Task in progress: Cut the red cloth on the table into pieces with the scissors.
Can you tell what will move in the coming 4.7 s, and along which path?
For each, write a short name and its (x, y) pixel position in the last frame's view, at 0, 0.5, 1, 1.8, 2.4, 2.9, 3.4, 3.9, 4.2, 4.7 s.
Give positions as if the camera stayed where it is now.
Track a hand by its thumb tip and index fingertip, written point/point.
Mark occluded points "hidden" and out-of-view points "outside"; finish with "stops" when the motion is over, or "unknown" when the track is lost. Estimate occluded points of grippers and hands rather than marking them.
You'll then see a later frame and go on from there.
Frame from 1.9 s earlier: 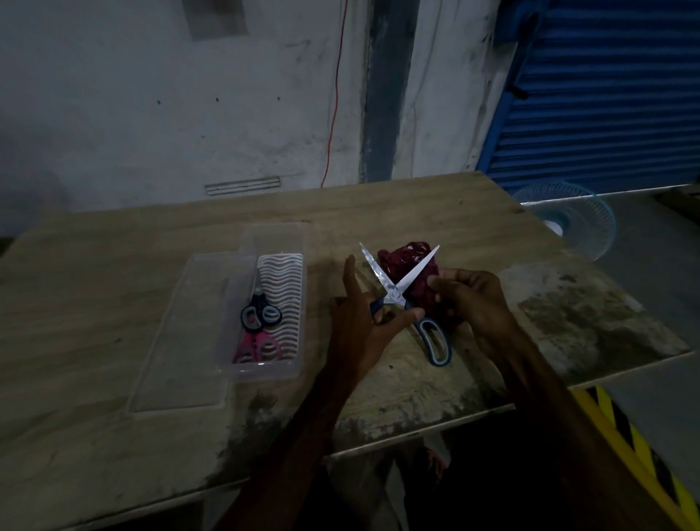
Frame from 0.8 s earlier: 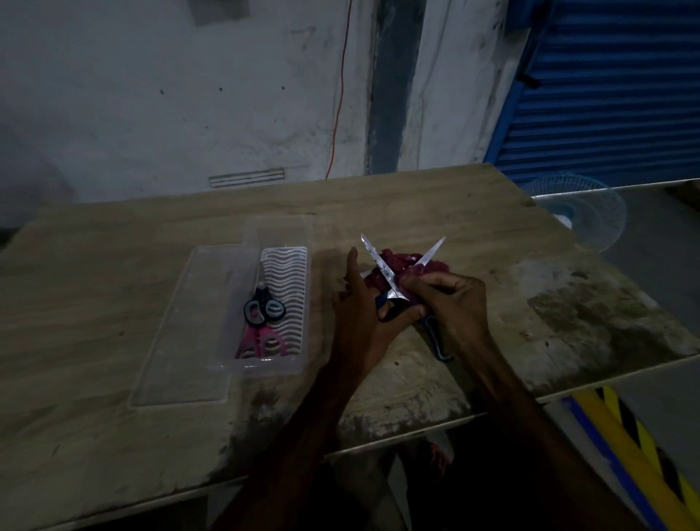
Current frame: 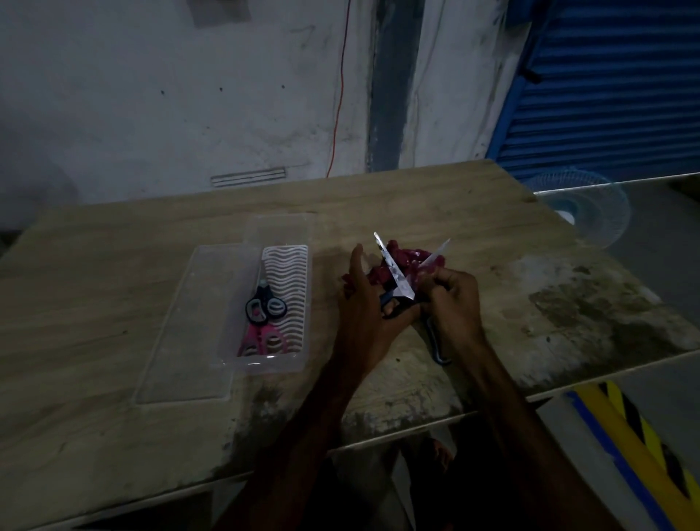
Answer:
dark red cloth: (407, 268) (409, 269) (408, 270) (419, 274) (435, 270) (455, 265) (442, 262) (456, 268) (458, 267) (450, 257)
left hand: (426, 306)/(365, 247) (426, 312)/(374, 253) (433, 304)/(369, 244) (440, 311)/(379, 255) (442, 316)/(384, 265) (442, 318)/(386, 261) (446, 316)/(392, 266) (443, 315)/(385, 261) (440, 312)/(381, 262) (440, 310)/(384, 271)
right hand: (419, 279)/(408, 287) (424, 263)/(413, 285) (415, 278)/(413, 290) (419, 286)/(417, 289) (452, 269)/(442, 277) (471, 277)/(462, 275) (457, 259)/(452, 258) (477, 273)/(467, 271) (442, 289)/(457, 276) (462, 280)/(456, 267)

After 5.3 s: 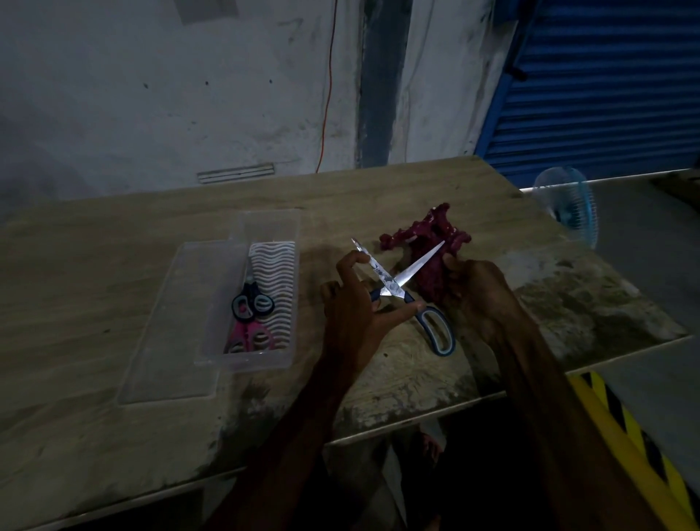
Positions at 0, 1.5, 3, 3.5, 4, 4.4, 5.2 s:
dark red cloth: (430, 249) (424, 256) (419, 253) (427, 245) (434, 248) (440, 245) (447, 263)
right hand: (439, 259)/(428, 259) (415, 281)/(416, 265) (420, 282)/(432, 254) (428, 264)/(440, 247) (437, 265)/(437, 249) (445, 269)/(459, 245) (453, 271)/(447, 265)

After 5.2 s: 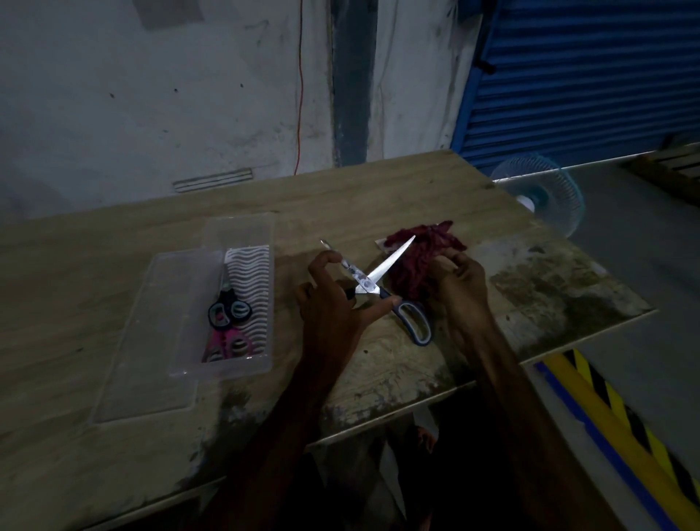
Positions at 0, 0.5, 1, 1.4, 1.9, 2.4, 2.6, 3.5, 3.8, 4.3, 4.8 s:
large scissors with blue-grey handles: (367, 285) (362, 280) (368, 280) (372, 280) (377, 278) (378, 274) (378, 274) (376, 280) (377, 278) (380, 284) (356, 256)
dark red cloth: (421, 256) (382, 253) (391, 251) (394, 249) (403, 256) (386, 262) (391, 264) (387, 258) (384, 257) (433, 227) (452, 257)
left hand: (403, 302)/(347, 261) (401, 294)/(337, 256) (400, 297)/(341, 255) (400, 296)/(342, 257) (399, 293)/(355, 301) (400, 299)/(363, 291) (402, 298)/(359, 294) (401, 297)/(358, 295) (399, 301)/(359, 295) (405, 302)/(354, 307) (378, 274)/(343, 276)
right hand: (427, 264)/(421, 258) (373, 277)/(376, 260) (386, 265)/(386, 255) (381, 267)/(390, 249) (399, 273)/(399, 258) (380, 278)/(382, 265) (395, 280)/(389, 268) (385, 274)/(384, 262) (375, 268)/(377, 258) (440, 232)/(436, 230) (463, 262)/(461, 254)

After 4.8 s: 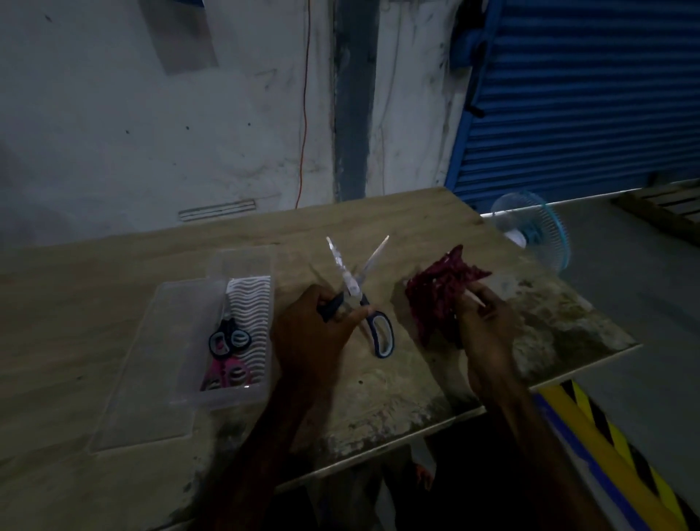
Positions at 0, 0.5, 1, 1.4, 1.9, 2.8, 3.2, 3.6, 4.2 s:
large scissors with blue-grey handles: (352, 288) (364, 295) (362, 287) (359, 281) (334, 291) (362, 300) (362, 299) (364, 305) (345, 303)
dark red cloth: (442, 290) (394, 310) (420, 317) (433, 316) (416, 310) (393, 292) (399, 287) (404, 285) (472, 263)
left hand: (372, 306)/(339, 307) (376, 298)/(354, 311) (360, 298)/(378, 312) (358, 296)/(368, 316) (326, 304)/(361, 313) (357, 310)/(375, 324) (359, 308)/(374, 338) (358, 310)/(368, 348) (334, 312)/(355, 335)
right hand: (453, 295)/(450, 287) (387, 328)/(381, 316) (420, 323)/(419, 309) (440, 328)/(438, 311) (408, 332)/(413, 305) (369, 317)/(368, 298) (376, 310)/(375, 294) (383, 307)/(387, 285) (462, 279)/(463, 259)

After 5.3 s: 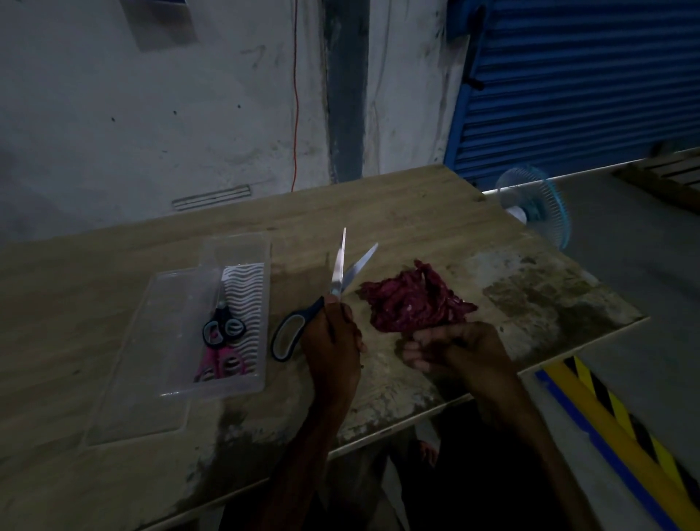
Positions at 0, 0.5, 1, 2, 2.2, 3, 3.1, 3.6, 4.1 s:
large scissors with blue-grey handles: (336, 292) (337, 291) (337, 292) (357, 292) (362, 290) (370, 296) stops
dark red cloth: (416, 301) (425, 292) (409, 316) (392, 300) (385, 297) (388, 290) stops
left hand: (329, 302)/(353, 325) (331, 301)/(355, 323) (336, 298)/(354, 327) (349, 299)/(374, 321) (354, 299)/(367, 294) (365, 297)/(374, 298) (356, 300)/(372, 305) (364, 301)/(375, 308) (357, 298)/(365, 292)
right hand: (424, 349)/(416, 347) (440, 297)/(444, 288) (419, 309)/(416, 295) (388, 316)/(383, 290) (383, 306)/(376, 288) (384, 289)/(373, 287) (375, 296)/(367, 290) (395, 284)/(383, 301) (388, 288)/(379, 305)

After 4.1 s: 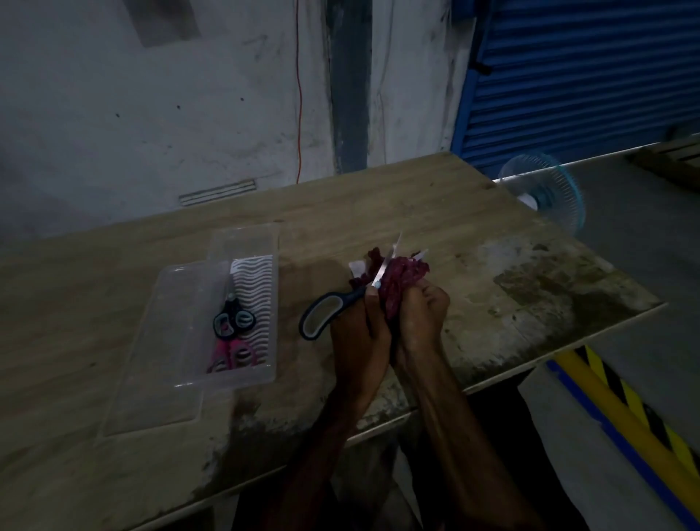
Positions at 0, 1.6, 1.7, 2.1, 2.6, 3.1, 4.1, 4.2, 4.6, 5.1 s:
large scissors with blue-grey handles: (376, 284) (363, 284) (364, 282) (370, 283) (364, 283) (360, 281) (381, 283) (387, 284) (376, 285) (377, 284)
dark red cloth: (396, 279) (437, 269) (422, 275) (409, 286) (406, 289) (404, 289) (402, 282) (407, 285) (401, 278) (401, 278)
left hand: (367, 288)/(374, 282) (356, 288)/(376, 322) (356, 290)/(375, 318) (363, 291)/(383, 311) (359, 290)/(379, 315) (354, 290)/(377, 311) (376, 289)/(389, 309) (383, 288)/(392, 311) (370, 288)/(387, 318) (371, 289)/(387, 308)
right hand: (398, 277)/(389, 294) (456, 262)/(442, 257) (439, 278)/(433, 270) (421, 277)/(404, 270) (414, 278)/(400, 274) (419, 290)/(400, 271) (395, 277)/(386, 271) (404, 274)/(392, 275) (400, 264)/(384, 276) (409, 261)/(391, 289)

